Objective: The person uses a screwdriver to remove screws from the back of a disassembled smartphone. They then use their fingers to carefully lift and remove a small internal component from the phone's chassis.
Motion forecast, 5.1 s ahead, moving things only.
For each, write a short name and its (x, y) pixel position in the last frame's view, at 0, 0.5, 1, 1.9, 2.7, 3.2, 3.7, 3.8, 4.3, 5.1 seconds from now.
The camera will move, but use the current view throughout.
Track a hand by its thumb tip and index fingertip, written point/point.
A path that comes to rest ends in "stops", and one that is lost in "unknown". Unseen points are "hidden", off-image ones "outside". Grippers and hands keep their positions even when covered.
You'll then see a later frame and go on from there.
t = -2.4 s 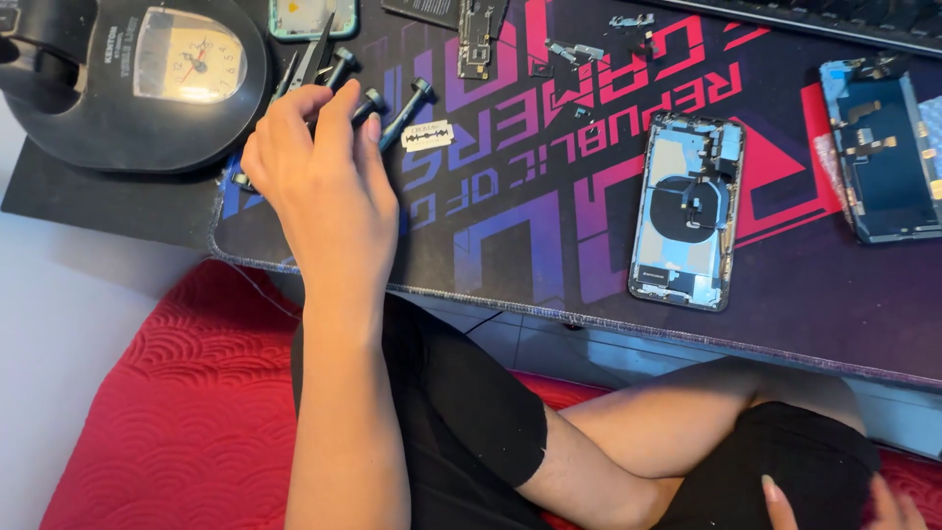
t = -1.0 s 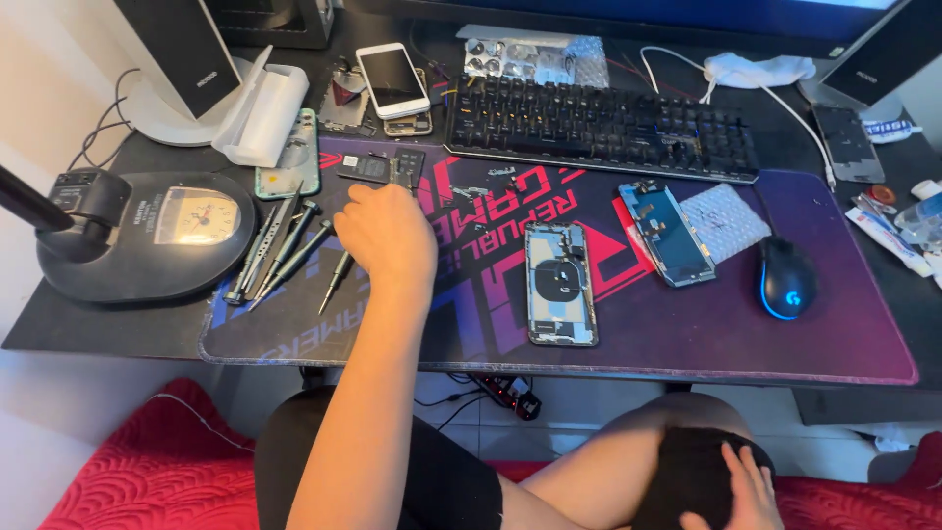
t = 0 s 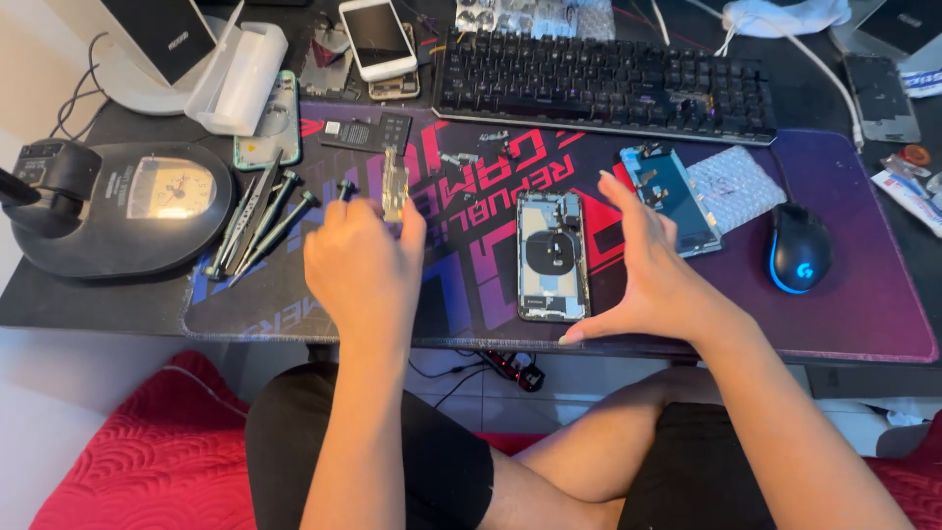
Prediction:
phone logic board: (395, 185) (388, 238) (555, 308) (571, 287) (573, 276) (569, 279) (575, 274) stops
open smartphone chassis: (552, 256) (554, 263) (553, 293) stops
left hand: (402, 209)/(377, 224) (400, 255)/(376, 286) (560, 345)/(529, 353) (575, 321)/(550, 352) (569, 310)/(550, 340) (566, 313)/(547, 340) (576, 302)/(555, 331) (577, 301)/(555, 330) (576, 302)/(554, 322) (577, 298)/(555, 309)
right hand: (570, 348)/(604, 183) (549, 325)/(579, 183) (617, 269)/(609, 219) (605, 275)/(602, 235) stops

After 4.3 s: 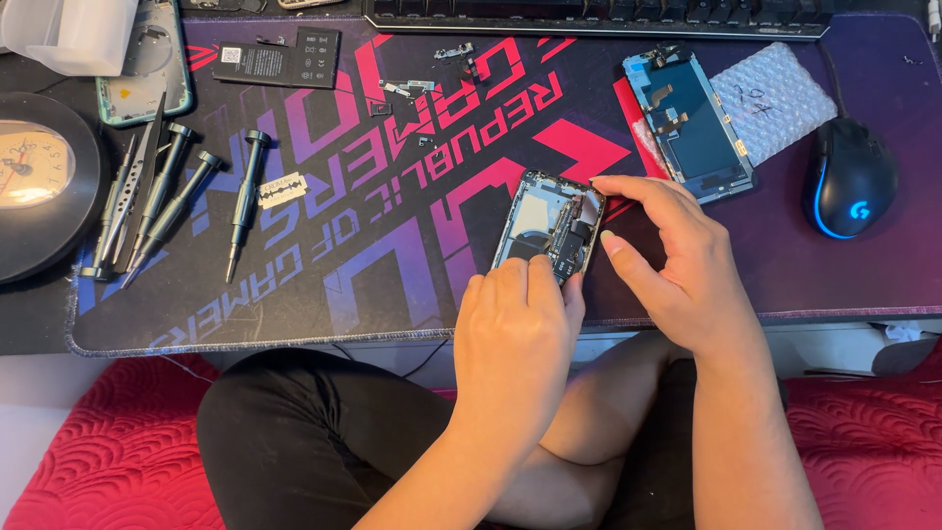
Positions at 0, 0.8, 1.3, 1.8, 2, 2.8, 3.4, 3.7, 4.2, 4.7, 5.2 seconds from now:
left hand: (569, 270)/(541, 297) (570, 266)/(542, 281) (567, 260)/(539, 273) (581, 271)/(550, 279) (550, 268)/(550, 262) (516, 281)/(519, 295) (520, 275)/(525, 281) (589, 267)/(542, 290) (506, 252)/(529, 228) (496, 244)/(516, 244) (590, 274)/(553, 286)
right hand: (612, 234)/(599, 186) (614, 236)/(599, 187) (615, 236)/(599, 186) (611, 238)/(598, 184) (573, 278)/(595, 178) (559, 281)/(596, 173) (605, 245)/(578, 181) (612, 239)/(581, 185) (560, 285)/(545, 205) (554, 294)/(550, 207) (627, 244)/(583, 177)

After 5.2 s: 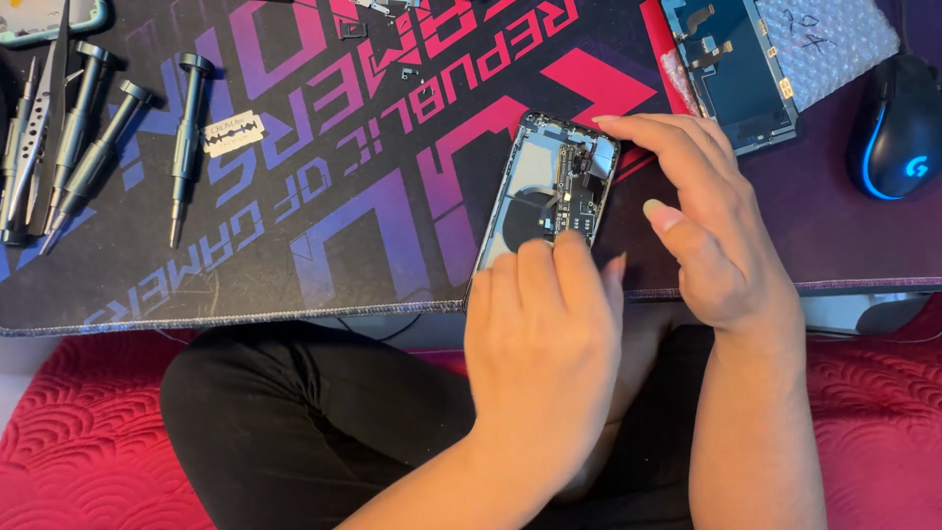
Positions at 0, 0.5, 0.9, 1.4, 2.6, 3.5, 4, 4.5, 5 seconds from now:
left hand: (612, 247)/(566, 260) (586, 240)/(555, 253) (585, 244)/(545, 269) (577, 263)/(545, 247) (523, 254)/(576, 230) (531, 246)/(569, 234) (532, 250)/(560, 233) (550, 243)/(565, 231) (592, 247)/(576, 232)
right hand: (659, 212)/(605, 127) (655, 209)/(611, 138) (653, 215)/(610, 143) (640, 216)/(594, 155) (628, 213)/(583, 160) (647, 203)/(612, 135) (624, 197)/(578, 163) (637, 199)/(586, 167) (643, 195)/(588, 162)

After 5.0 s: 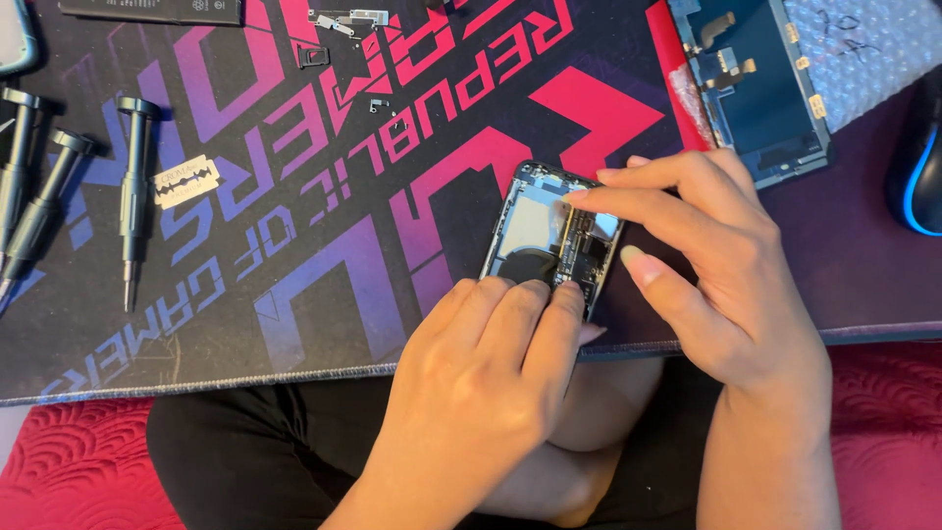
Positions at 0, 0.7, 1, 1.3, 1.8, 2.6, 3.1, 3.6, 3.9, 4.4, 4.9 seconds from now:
phone logic board: (583, 250) (596, 264) (586, 263) (580, 264) (580, 271) (580, 265) (583, 264) (584, 261) (585, 267) (588, 256) (588, 257)
left hand: (583, 307)/(566, 289) (609, 356)/(583, 316) (559, 341)/(576, 319) (558, 336)/(571, 318) (560, 341)/(570, 326) (557, 334)/(571, 321) (562, 321)/(574, 316) (548, 310)/(571, 305) (545, 315)/(556, 334) (548, 313)/(576, 292) (539, 317)/(568, 296)
right hand: (641, 253)/(581, 201) (645, 316)/(649, 176) (636, 313)/(616, 223) (635, 318)/(613, 253) (638, 329)/(622, 262) (643, 329)/(617, 261) (643, 328)/(614, 254) (641, 325)/(614, 252) (632, 314)/(617, 249) (598, 299)/(615, 249) (589, 294)/(612, 247)

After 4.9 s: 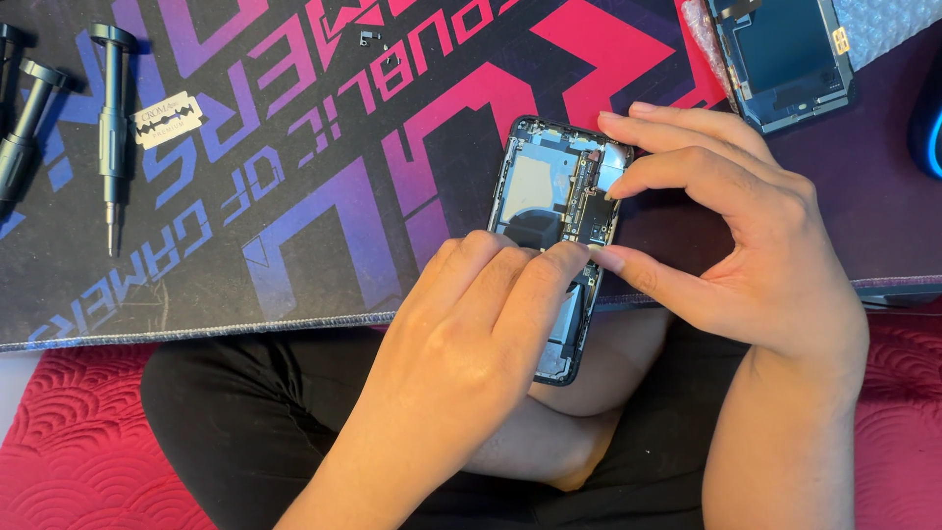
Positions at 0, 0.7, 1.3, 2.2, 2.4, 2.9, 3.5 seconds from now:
left hand: (540, 269)/(570, 244) (548, 278)/(581, 259) (571, 272)/(583, 274) (568, 274)/(571, 301) (580, 276)/(587, 291) (577, 287)/(563, 254) (565, 289)/(599, 250)
right hand: (592, 250)/(617, 197) (592, 251)/(616, 196) (593, 245)/(620, 195) (595, 239)/(623, 192) (597, 238)/(624, 193) (614, 236)/(628, 193) (638, 257)/(624, 196)

